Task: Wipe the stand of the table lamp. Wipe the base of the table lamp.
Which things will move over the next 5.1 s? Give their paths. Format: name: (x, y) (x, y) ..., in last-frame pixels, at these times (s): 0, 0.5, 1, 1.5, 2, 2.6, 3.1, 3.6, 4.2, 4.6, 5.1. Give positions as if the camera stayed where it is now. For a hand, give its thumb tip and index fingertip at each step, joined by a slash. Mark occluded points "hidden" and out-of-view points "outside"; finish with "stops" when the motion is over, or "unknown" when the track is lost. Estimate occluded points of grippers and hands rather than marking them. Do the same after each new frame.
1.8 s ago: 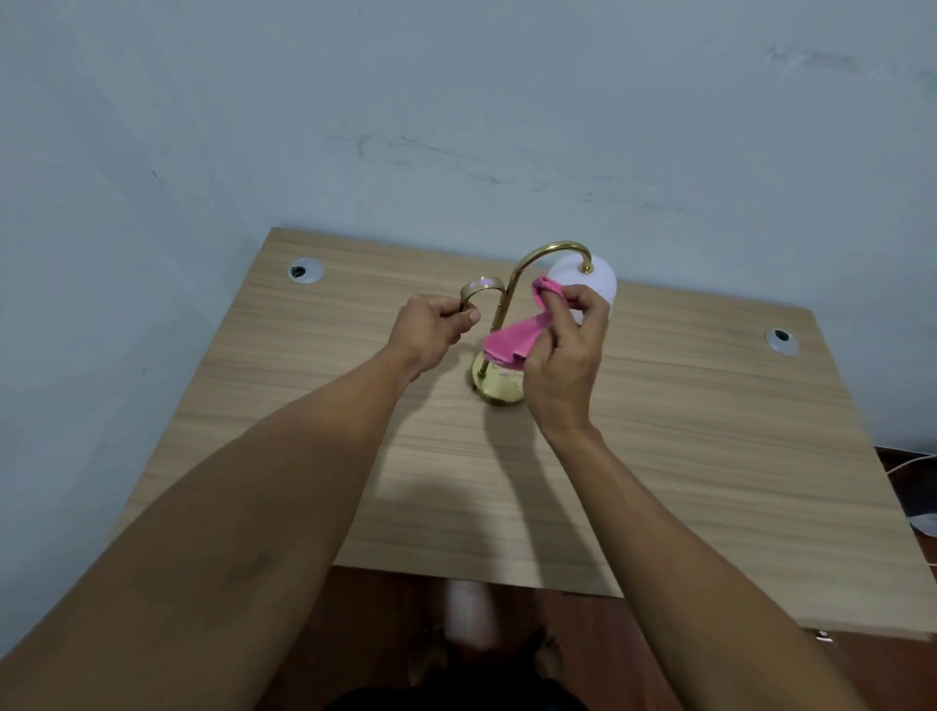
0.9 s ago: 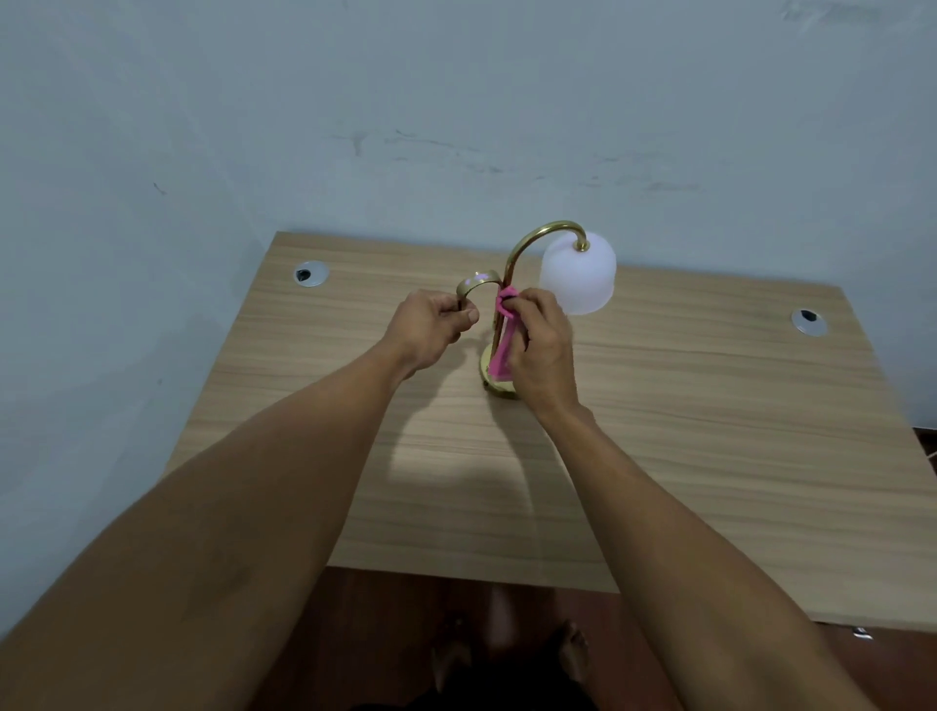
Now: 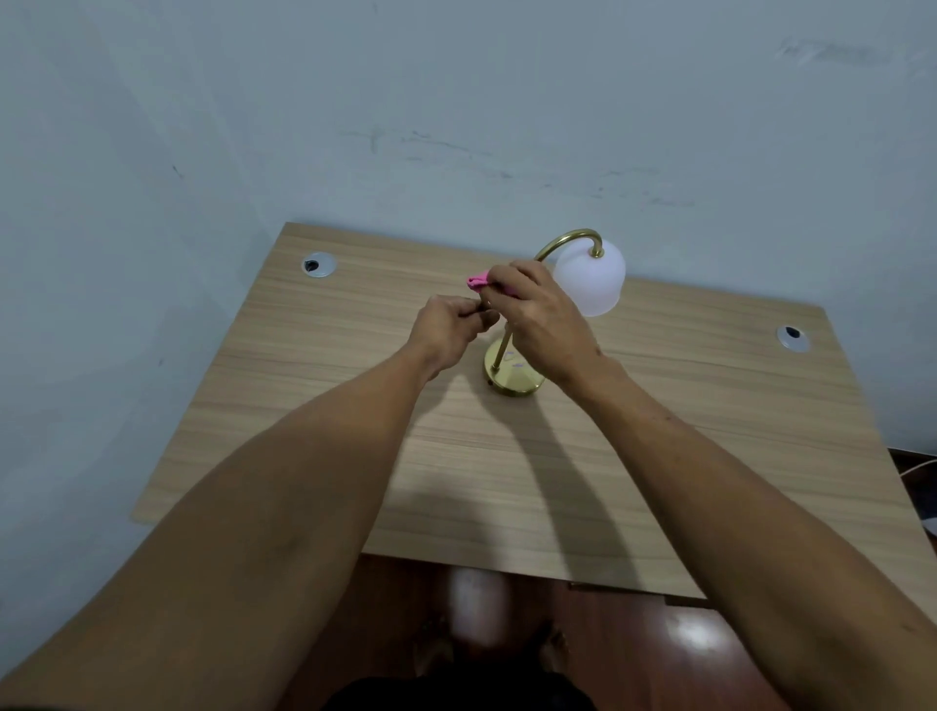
pink cloth: (482, 281) (479, 280) (571, 330) (530, 340) (489, 374) (534, 415) (560, 413) (578, 401) (571, 385) (558, 405) (562, 401)
left hand: (494, 318)/(497, 319) (498, 316)/(498, 319) (497, 314)/(497, 316) (499, 316)/(496, 323) (490, 327)/(496, 331) (492, 332)/(489, 315) (547, 396)/(548, 401) (559, 370)/(560, 378) (550, 348)/(540, 366) (537, 408)/(532, 394) (526, 393)/(535, 399)
right hand: (515, 299)/(485, 281) (509, 295)/(485, 288) (612, 298)/(597, 268) (562, 318)/(543, 293) (513, 314)/(498, 294) (550, 362)/(541, 359) (576, 391)/(568, 375) (588, 367)/(583, 354) (629, 324)/(585, 352) (581, 403)/(565, 378) (607, 382)/(580, 392)

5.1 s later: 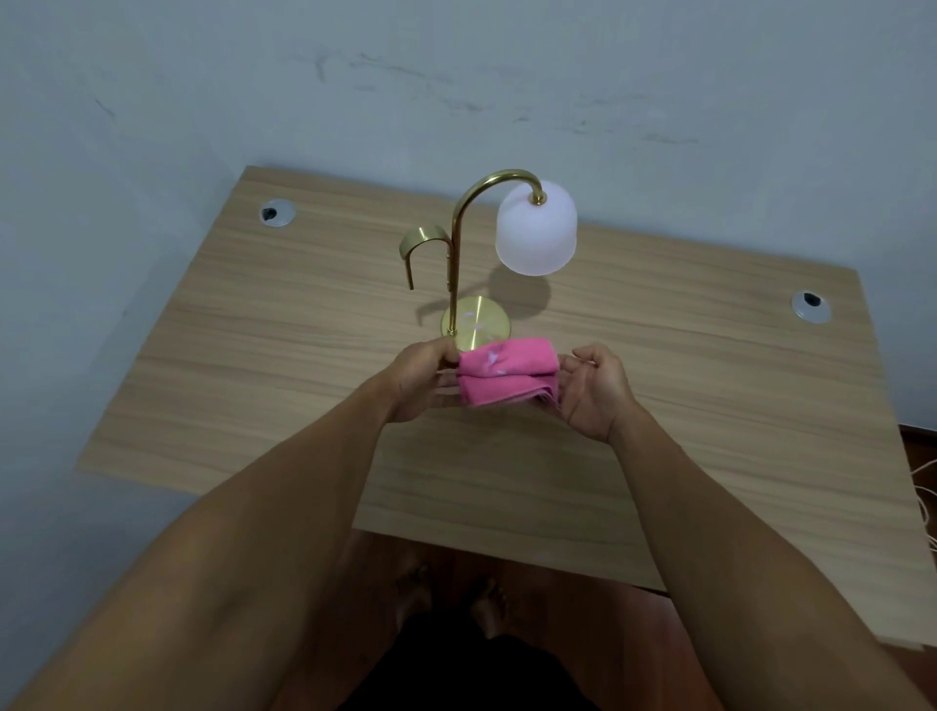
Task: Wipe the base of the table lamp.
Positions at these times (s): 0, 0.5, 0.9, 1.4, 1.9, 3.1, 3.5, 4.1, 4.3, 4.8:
pink cloth: (508, 372) (507, 365) (517, 346) (482, 309) (479, 308) (489, 312) (471, 327) (477, 309) (485, 314) (477, 307)
left hand: (463, 363)/(475, 370) (488, 379)/(479, 357) (475, 337)/(457, 329) (461, 294)/(458, 301) (459, 297)/(459, 301) (460, 298)/(458, 311) stops
right hand: (562, 354)/(536, 363) (520, 363)/(535, 359) (536, 345)/(526, 334) (469, 348)/(482, 308) (456, 356)/(465, 314) (473, 344)/(483, 318) (467, 365)/(470, 330) (467, 346)/(466, 311) (484, 347)/(484, 317) (471, 341)/(463, 308)

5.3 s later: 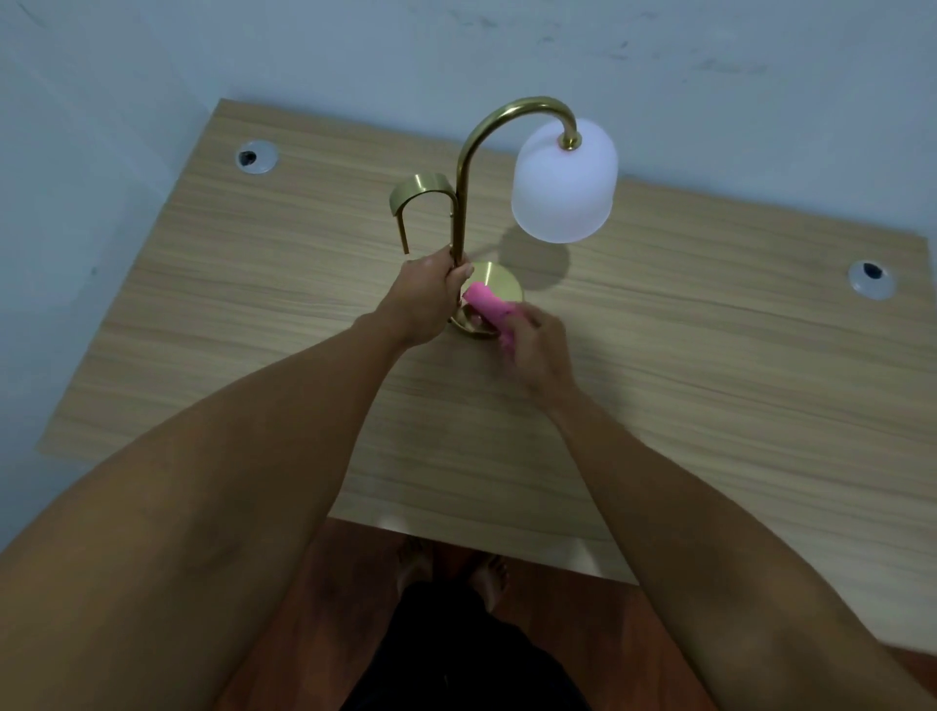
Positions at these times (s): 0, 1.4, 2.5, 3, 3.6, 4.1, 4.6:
pink cloth: (490, 308) (474, 314) (465, 325) (465, 326) (495, 309) (513, 326) (467, 323)
right hand: (502, 318)/(485, 315) (475, 343)/(473, 309) (466, 337)/(485, 307) (478, 342)/(481, 323) (491, 319)/(506, 316) (512, 328)/(514, 333) (451, 330)/(474, 335)

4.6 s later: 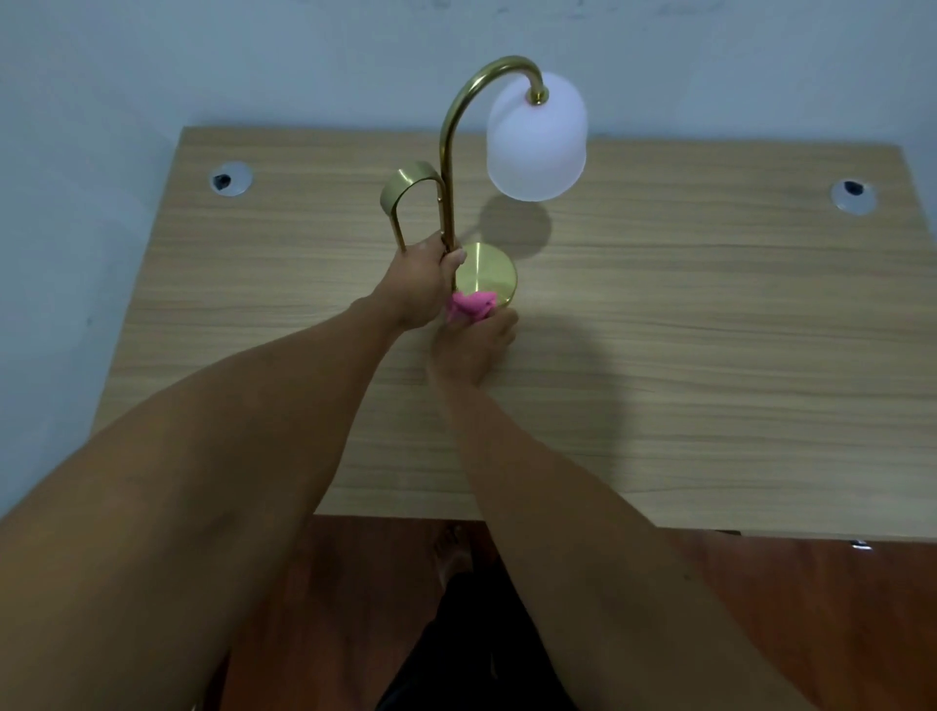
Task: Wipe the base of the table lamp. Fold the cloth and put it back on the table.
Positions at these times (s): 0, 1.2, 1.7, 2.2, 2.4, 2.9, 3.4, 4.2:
pink cloth: (473, 305) (526, 332) (518, 335) (544, 359) (558, 371) (677, 438) (768, 447) (750, 445)
left hand: (458, 249)/(457, 261) (449, 248)/(427, 254) (490, 325)/(489, 328) (495, 308)/(499, 315) (549, 326)/(545, 336) (672, 361)/(690, 366) (737, 384)/(736, 392) (702, 417)/(687, 398)
right hand: (459, 314)/(482, 316) (545, 329)/(539, 325) (538, 334)/(535, 327) (582, 362)/(590, 367) (612, 383)/(602, 348) (717, 421)/(695, 412) (816, 415)/(811, 412) (823, 420)/(813, 406)

